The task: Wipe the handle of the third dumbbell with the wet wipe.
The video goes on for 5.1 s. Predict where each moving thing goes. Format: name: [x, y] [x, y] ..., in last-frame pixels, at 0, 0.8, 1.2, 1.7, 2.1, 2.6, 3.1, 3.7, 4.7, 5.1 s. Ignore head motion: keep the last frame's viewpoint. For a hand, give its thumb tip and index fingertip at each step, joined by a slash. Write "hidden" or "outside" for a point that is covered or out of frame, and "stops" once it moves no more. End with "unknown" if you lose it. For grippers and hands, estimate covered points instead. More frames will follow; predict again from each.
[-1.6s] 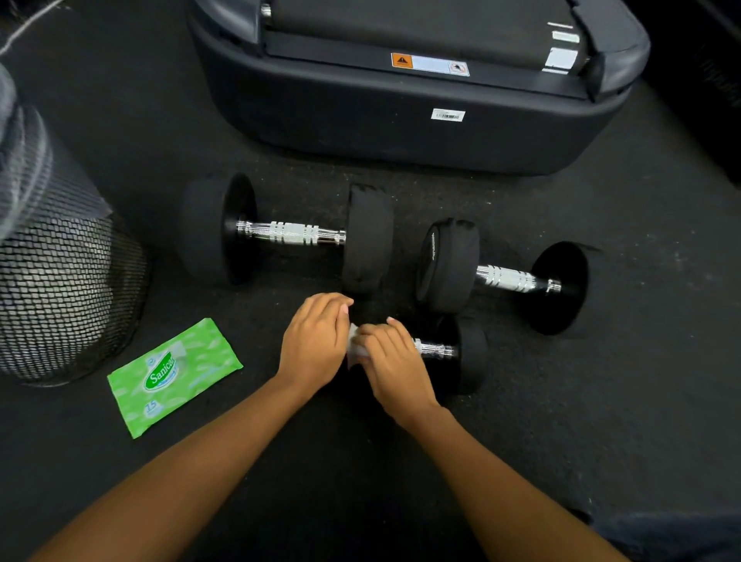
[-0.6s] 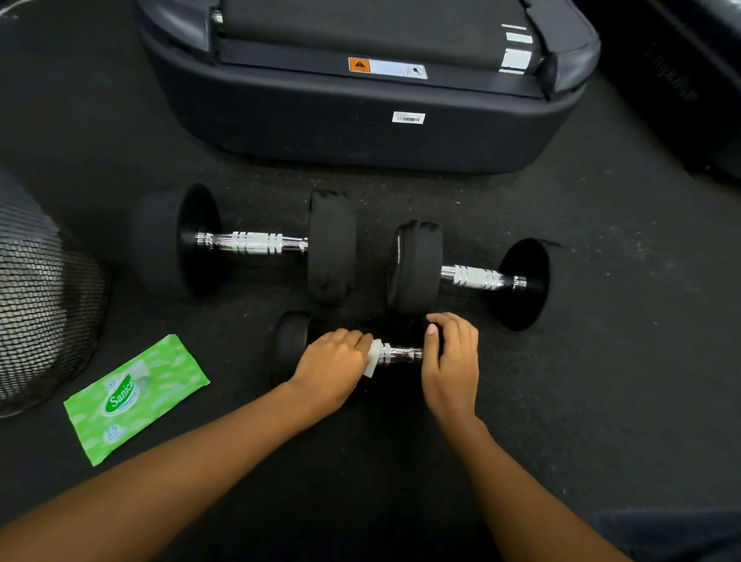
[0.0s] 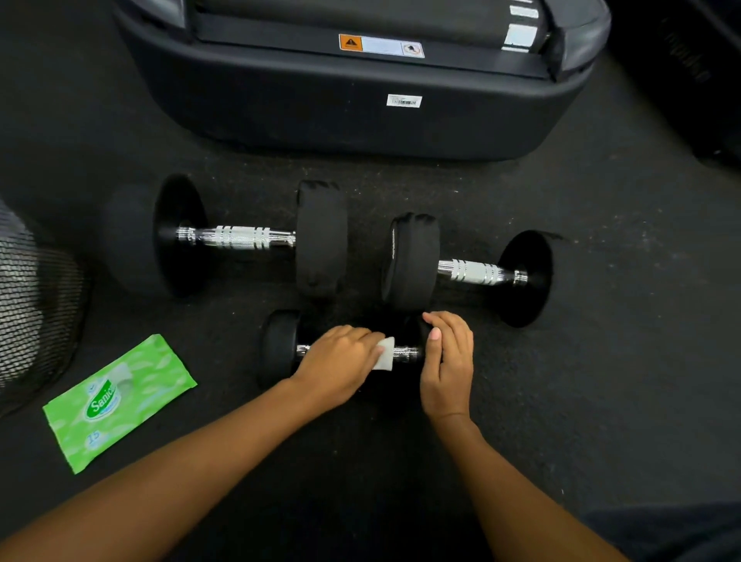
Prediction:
white wet wipe: [383, 353] [408, 353] [407, 349] [402, 349] [400, 349] [406, 355] [403, 355] [391, 355] [396, 352] [404, 356]
left hand: [385, 345]/[383, 338] [406, 341]/[401, 333] [403, 334]/[392, 334] [402, 337]/[393, 332] [404, 341]/[398, 329] [397, 367]/[401, 347] [392, 366]/[395, 349] [394, 359]/[389, 340] [393, 345]/[386, 332] [400, 355]/[399, 339]

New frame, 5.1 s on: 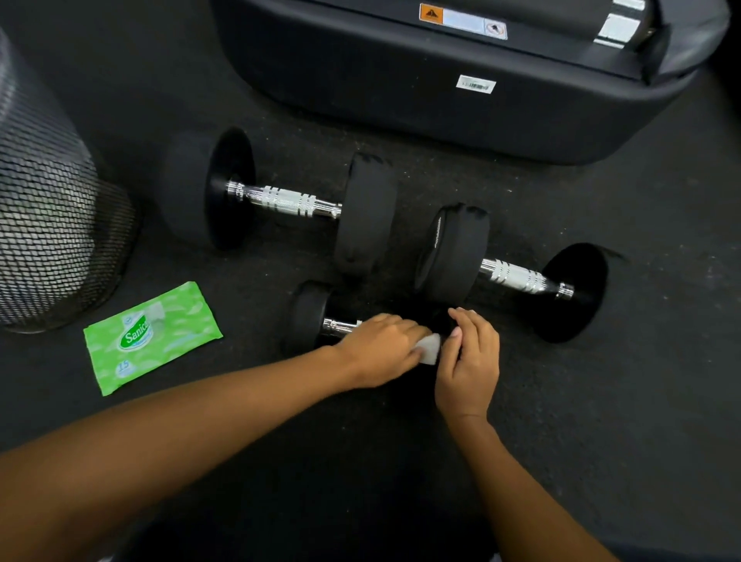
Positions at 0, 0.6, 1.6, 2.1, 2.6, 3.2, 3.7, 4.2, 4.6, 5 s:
left hand: [425, 346]/[425, 330] [416, 361]/[422, 339] [413, 356]/[426, 334] [430, 344]/[430, 333] [437, 343]/[433, 336] [427, 321]/[417, 326] [425, 325]/[421, 322] [414, 355]/[421, 338] [415, 358]/[427, 342] [426, 349]/[430, 343]

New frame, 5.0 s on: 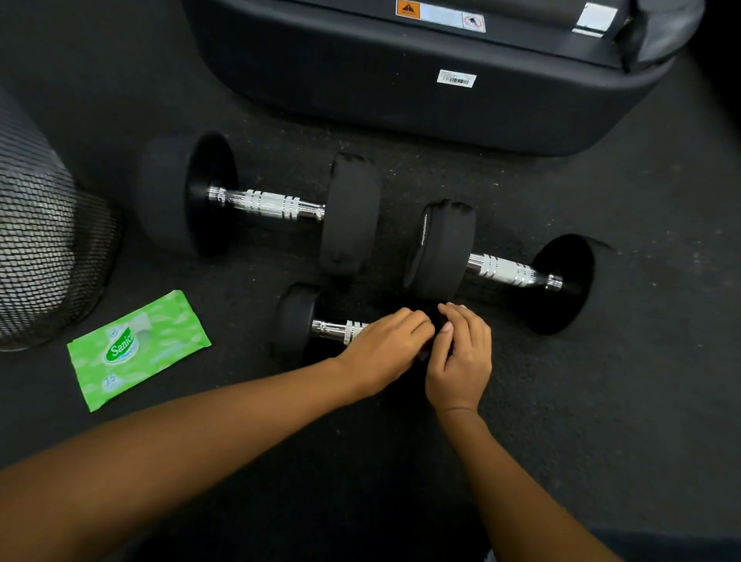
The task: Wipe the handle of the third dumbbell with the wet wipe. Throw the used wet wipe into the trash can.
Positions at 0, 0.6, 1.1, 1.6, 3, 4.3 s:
white wet wipe: [422, 346] [425, 340] [422, 343] [414, 351] [407, 318] outside
left hand: [417, 347]/[422, 341] [422, 327]/[420, 329] [423, 335]/[418, 330] [411, 352]/[415, 337] [413, 342]/[410, 310] outside
right hand: [451, 322]/[442, 305] [451, 322]/[443, 305] [451, 322]/[442, 305] [450, 322]/[442, 305] [445, 319]/[436, 305] outside

